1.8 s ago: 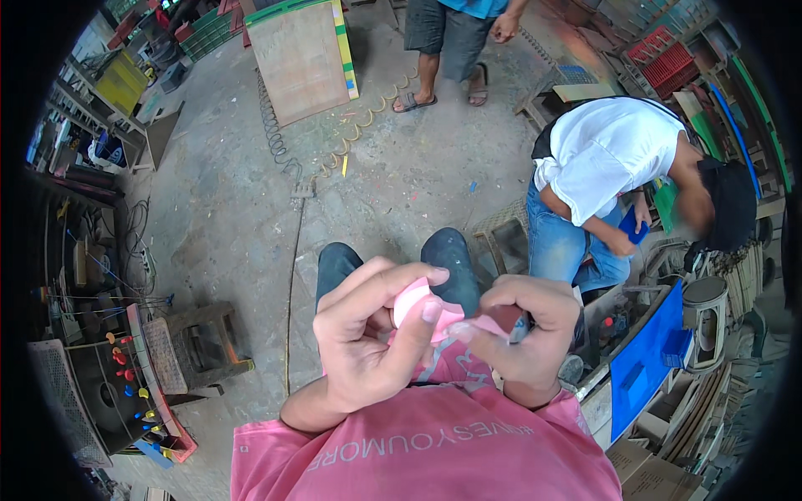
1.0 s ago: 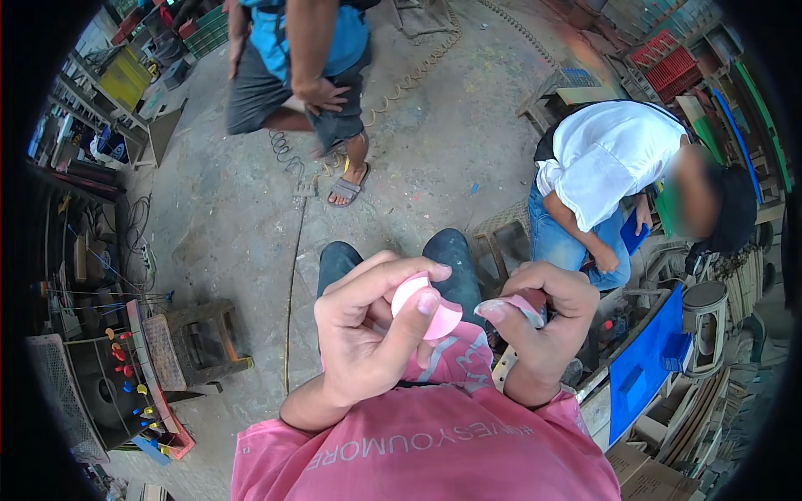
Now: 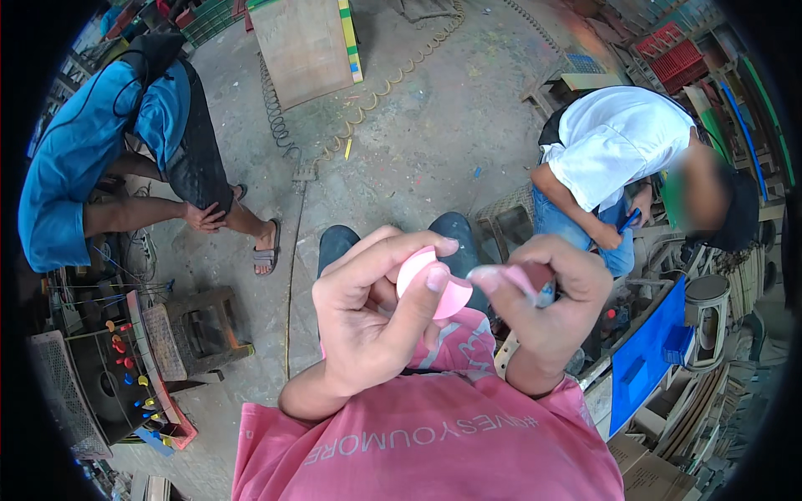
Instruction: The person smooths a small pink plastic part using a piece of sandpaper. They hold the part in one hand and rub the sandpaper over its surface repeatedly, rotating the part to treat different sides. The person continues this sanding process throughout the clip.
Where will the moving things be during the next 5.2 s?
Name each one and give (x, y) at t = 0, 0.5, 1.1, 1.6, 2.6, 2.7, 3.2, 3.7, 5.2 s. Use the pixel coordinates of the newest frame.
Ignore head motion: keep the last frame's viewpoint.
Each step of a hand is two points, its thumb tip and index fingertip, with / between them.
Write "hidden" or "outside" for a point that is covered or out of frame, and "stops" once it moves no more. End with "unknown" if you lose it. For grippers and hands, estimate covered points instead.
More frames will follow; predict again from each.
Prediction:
pink crescent-shaped part: (436, 284) (427, 278) (423, 277) (420, 277) (411, 275) (411, 275) (420, 282) (432, 286) (455, 293)
folded piece of sandpaper: (526, 282) (507, 256) (502, 291) (499, 293) (515, 285) (499, 308) (545, 285) (534, 289) (541, 279)
left hand: (436, 270)/(447, 250) (427, 263)/(440, 244) (421, 260)/(438, 245) (422, 264)/(429, 237) (418, 268)/(412, 232) (417, 269)/(411, 233) (422, 274)/(420, 238) (437, 282)/(442, 248) (434, 329)/(440, 259)
right hand: (478, 278)/(513, 279) (450, 300)/(487, 229) (454, 293)/(483, 289) (456, 291)/(492, 285) (460, 282)/(504, 275) (456, 293)/(499, 285) (481, 289)/(526, 270) (463, 306)/(478, 280) (475, 298)/(483, 250)

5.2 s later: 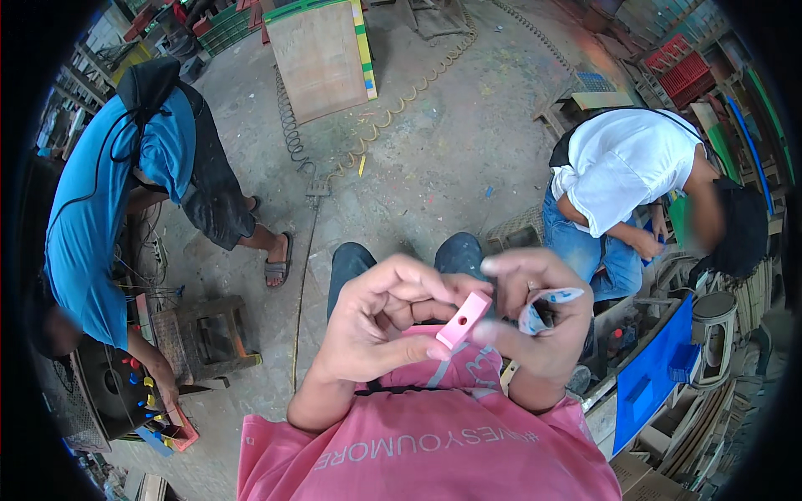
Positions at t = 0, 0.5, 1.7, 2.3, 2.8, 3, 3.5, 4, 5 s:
folded piece of sandpaper: (544, 309) (506, 345) (518, 327) (514, 340) (504, 344) (509, 334) (510, 344) (518, 321) (528, 313)
left hand: (443, 354)/(451, 289) (440, 349)/(453, 275) (454, 371)/(470, 291) (453, 350)/(462, 274) (453, 350)/(468, 284) (456, 346)/(470, 283) (449, 343)/(464, 274) (463, 362)/(469, 281) (456, 364)/(469, 287)
right hand: (482, 326)/(491, 281) (465, 352)/(501, 338) (477, 322)/(520, 317) (468, 348)/(509, 341) (463, 352)/(505, 343) (463, 341)/(505, 333) (467, 348)/(511, 334) (478, 320)/(523, 316) (484, 311)/(528, 315)

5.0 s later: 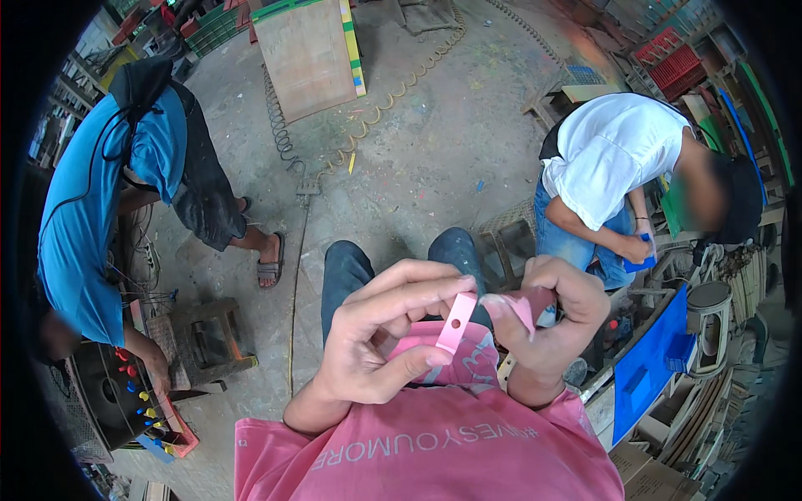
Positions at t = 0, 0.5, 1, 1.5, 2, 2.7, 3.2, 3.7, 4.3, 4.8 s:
pink crescent-shaped part: (456, 324) (455, 324) (452, 322) (452, 311) (450, 307) (447, 303) (462, 313) (471, 319) (464, 343) (464, 343)
folded piece of sandpaper: (525, 308) (512, 322) (525, 313) (488, 328) (489, 329) (492, 328) (523, 330) (538, 335) (532, 349) (534, 350)
left hand: (453, 362)/(464, 283) (454, 356)/(460, 283) (451, 356)/(458, 281) (441, 344)/(452, 277) (441, 342)/(446, 274) (441, 336)/(440, 273) (439, 341)/(441, 265) (429, 349)/(459, 303) (404, 384)/(447, 325) (390, 409)/(442, 343)
right hand: (480, 307)/(525, 309) (475, 317)/(520, 313) (484, 305)/(525, 306) (445, 337)/(487, 331) (448, 333)/(490, 333) (452, 333)/(492, 331) (448, 345)/(480, 264) (456, 352)/(481, 272) (451, 372)/(463, 296) (449, 375)/(466, 299)

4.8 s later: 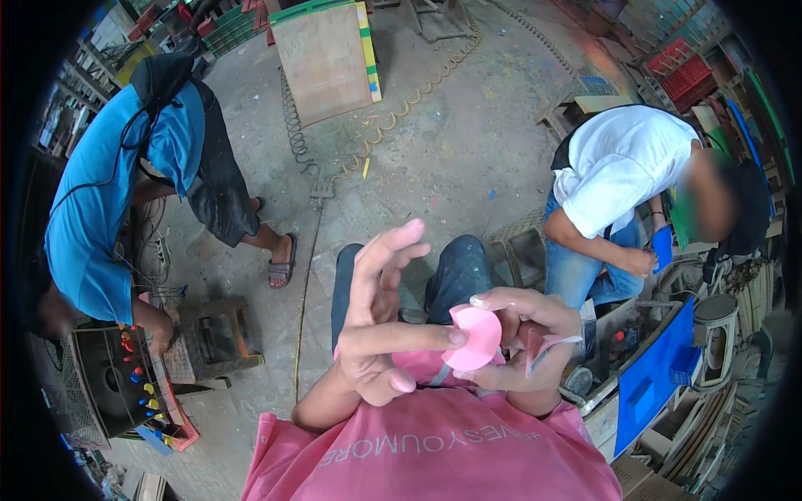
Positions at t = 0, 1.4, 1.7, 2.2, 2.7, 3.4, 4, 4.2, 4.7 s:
pink crescent-shaped part: (475, 338) (430, 329) (432, 321) (439, 319) (438, 326) (440, 332) (445, 325) (449, 331) (423, 322)
folded piece of sandpaper: (541, 347) (495, 327) (503, 312) (514, 296) (510, 324) (520, 309) (511, 323) (521, 308) (520, 324)
left hand: (402, 398)/(454, 338) (433, 367)/(404, 255) (436, 360)/(406, 246) (445, 356)/(416, 246) (446, 358)/(412, 252) (443, 370)/(420, 252) (447, 365)/(425, 247) (447, 367)/(435, 257) (424, 349)/(435, 332)
right hand: (459, 370)/(478, 296) (471, 340)/(485, 306) (475, 321)/(494, 291) (486, 296)/(510, 275) (476, 335)/(512, 288) (489, 310)/(518, 284) (473, 330)/(514, 289) (484, 309)/(519, 279) (457, 335)/(501, 263)

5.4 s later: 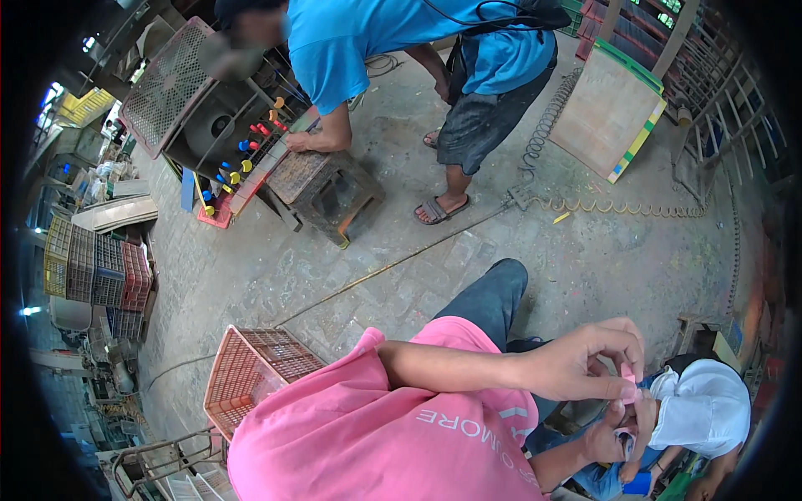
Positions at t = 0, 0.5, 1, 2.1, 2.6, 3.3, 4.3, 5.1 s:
pink crescent-shaped part: (629, 382) (636, 393) (623, 381) (620, 393) (617, 377) (620, 380) (616, 399) (625, 396)
folded piece of sandpaper: (625, 441) (626, 445) (608, 438) (644, 407) (637, 410) (645, 414) (631, 417) (624, 421)
left hand: (629, 396)/(634, 382) (620, 395)/(639, 381) (602, 398)/(636, 341) (598, 408)/(642, 370) (606, 398)/(634, 352) (597, 404)/(637, 362) (596, 423)/(633, 382) (604, 417)/(642, 376)
right hand: (622, 405)/(642, 394) (622, 408)/(643, 402) (605, 412)/(628, 394) (636, 392)/(645, 400) (610, 393)/(624, 391) (634, 405)/(635, 401) (623, 397)/(635, 410) (608, 408)/(620, 416)

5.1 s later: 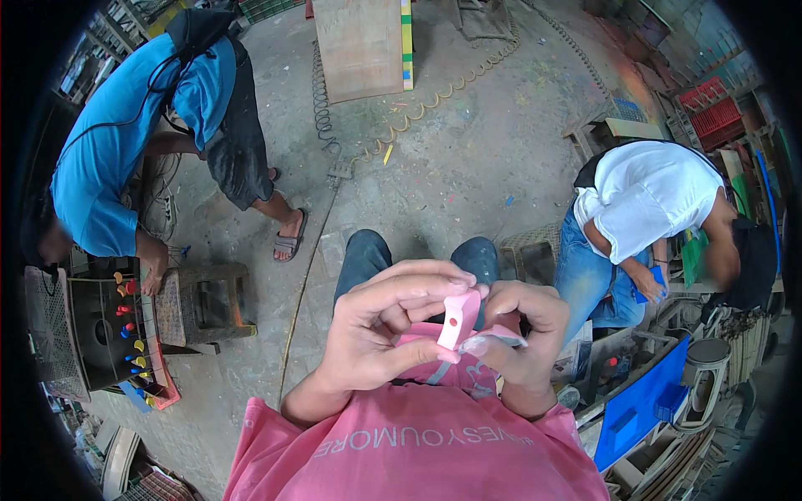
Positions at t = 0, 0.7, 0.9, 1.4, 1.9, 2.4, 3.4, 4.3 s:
folded piece of sandpaper: (501, 333) (491, 331) (498, 316) (509, 325) (521, 326) (520, 321) (514, 324) (497, 332)
left hand: (452, 359)/(460, 285) (452, 356)/(458, 283) (454, 360)/(462, 286) (453, 375)/(467, 296) (452, 358)/(474, 293) (457, 358)/(474, 286) (451, 347)/(457, 275) (448, 344)/(463, 275)
right hand: (458, 341)/(495, 329) (453, 336)/(489, 328) (460, 321)/(494, 318) (466, 322)/(504, 316) (475, 316)/(515, 311) (479, 321)/(513, 316) (490, 318)/(520, 282) (464, 320)/(521, 265)

